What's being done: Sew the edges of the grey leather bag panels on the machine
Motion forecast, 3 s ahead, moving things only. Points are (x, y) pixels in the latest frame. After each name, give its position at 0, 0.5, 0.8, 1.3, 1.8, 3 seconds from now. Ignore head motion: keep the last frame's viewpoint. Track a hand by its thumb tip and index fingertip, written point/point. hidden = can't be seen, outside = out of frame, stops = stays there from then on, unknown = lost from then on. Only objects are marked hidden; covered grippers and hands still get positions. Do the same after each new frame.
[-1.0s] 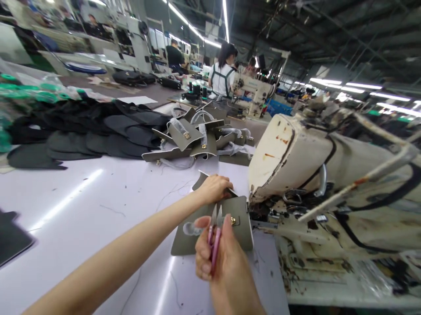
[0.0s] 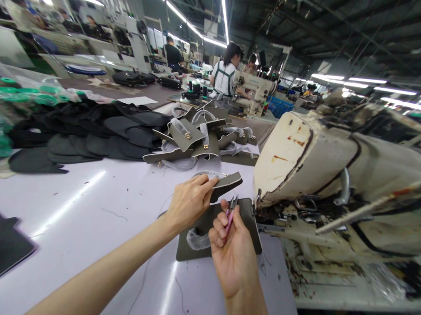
grey leather bag panel with wrapped handle: (219, 186) (209, 173) (202, 103) (214, 128) stops
pink thread snips: (230, 218) (227, 219) (218, 250) (288, 256) (284, 249) (283, 250)
left hand: (213, 187)/(218, 181) (205, 163)/(212, 156) (217, 138)/(224, 114) (255, 285)/(262, 280) (247, 248)/(245, 266) (243, 244)/(243, 265)
right hand: (235, 206)/(227, 203) (233, 205)/(223, 208) (232, 228)/(207, 234) (274, 243)/(267, 237) (259, 244)/(253, 233) (265, 243)/(258, 255)

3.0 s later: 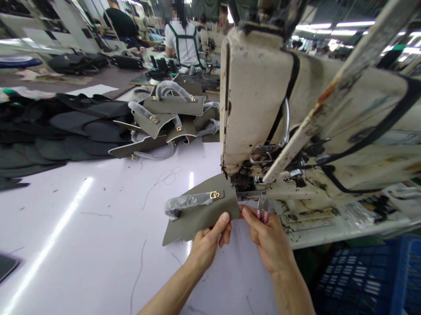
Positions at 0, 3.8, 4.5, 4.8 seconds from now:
grey leather bag panel with wrapped handle: (202, 210) (176, 198) (186, 235) (210, 243)
pink thread snips: (263, 211) (240, 201) (244, 205) (250, 206)
right hand: (245, 209)/(241, 220) (226, 189)/(216, 195) (227, 192)/(220, 200) (230, 196)/(225, 208)

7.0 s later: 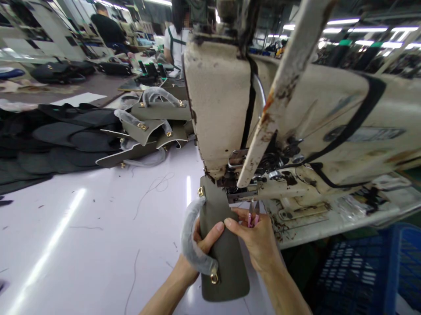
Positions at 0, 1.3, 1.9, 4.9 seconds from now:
grey leather bag panel with wrapped handle: (222, 242) (225, 224) (222, 219) (201, 209)
pink thread snips: (253, 215) (252, 201) (251, 199) (234, 202)
left hand: (221, 224)/(218, 213) (217, 188)/(225, 191) (220, 190)/(225, 193) (217, 187)/(219, 183)
right hand: (227, 219)/(226, 210) (229, 199)/(228, 202) (232, 194)/(231, 198) (218, 195)/(215, 206)

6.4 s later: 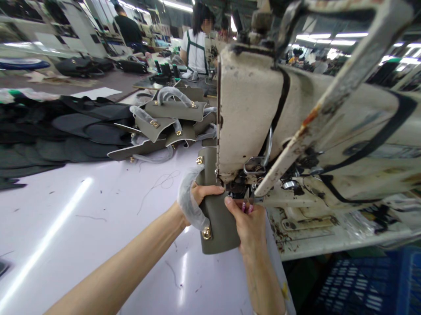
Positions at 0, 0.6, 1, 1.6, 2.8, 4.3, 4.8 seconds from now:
grey leather bag panel with wrapped handle: (216, 204) (215, 204) (220, 213) (220, 209) (217, 198) (213, 181) (211, 171)
pink thread snips: (248, 204) (248, 213) (259, 205) (255, 199) (255, 205) (251, 212) (238, 214)
left hand: (227, 188)/(228, 179) (224, 191)/(224, 183) (227, 195)/(222, 191) (227, 193)/(222, 190) (226, 185)/(224, 181) unknown
right hand: (226, 198)/(226, 202) (227, 205)/(225, 215) (241, 204)/(241, 213) (243, 200)/(252, 211) (234, 203)/(234, 210) (230, 205)/(226, 217) (223, 201)/(219, 211)

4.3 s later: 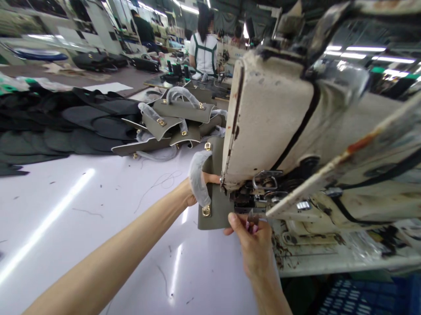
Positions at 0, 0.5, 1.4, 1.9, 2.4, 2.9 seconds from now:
grey leather bag panel with wrapped handle: (215, 186) (213, 175) (195, 174) (181, 210) (192, 225) (171, 230)
pink thread snips: (252, 224) (238, 224) (234, 220) (238, 232) (249, 222) (250, 234)
right hand: (231, 214)/(225, 226) (224, 209)/(218, 219) (222, 204)/(217, 223) (226, 218)/(224, 240) (232, 214)/(236, 234) (232, 222)/(231, 241)

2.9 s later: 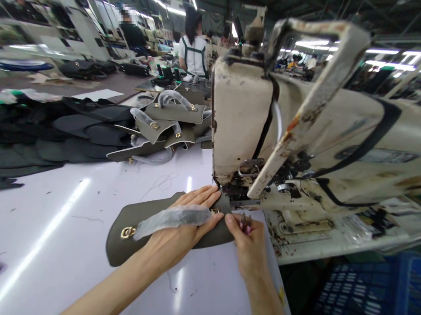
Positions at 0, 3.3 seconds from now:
grey leather bag panel with wrapped handle: (170, 226) (190, 253)
pink thread snips: (245, 224) (237, 213)
right hand: (228, 214)/(228, 233) (222, 200)/(216, 205)

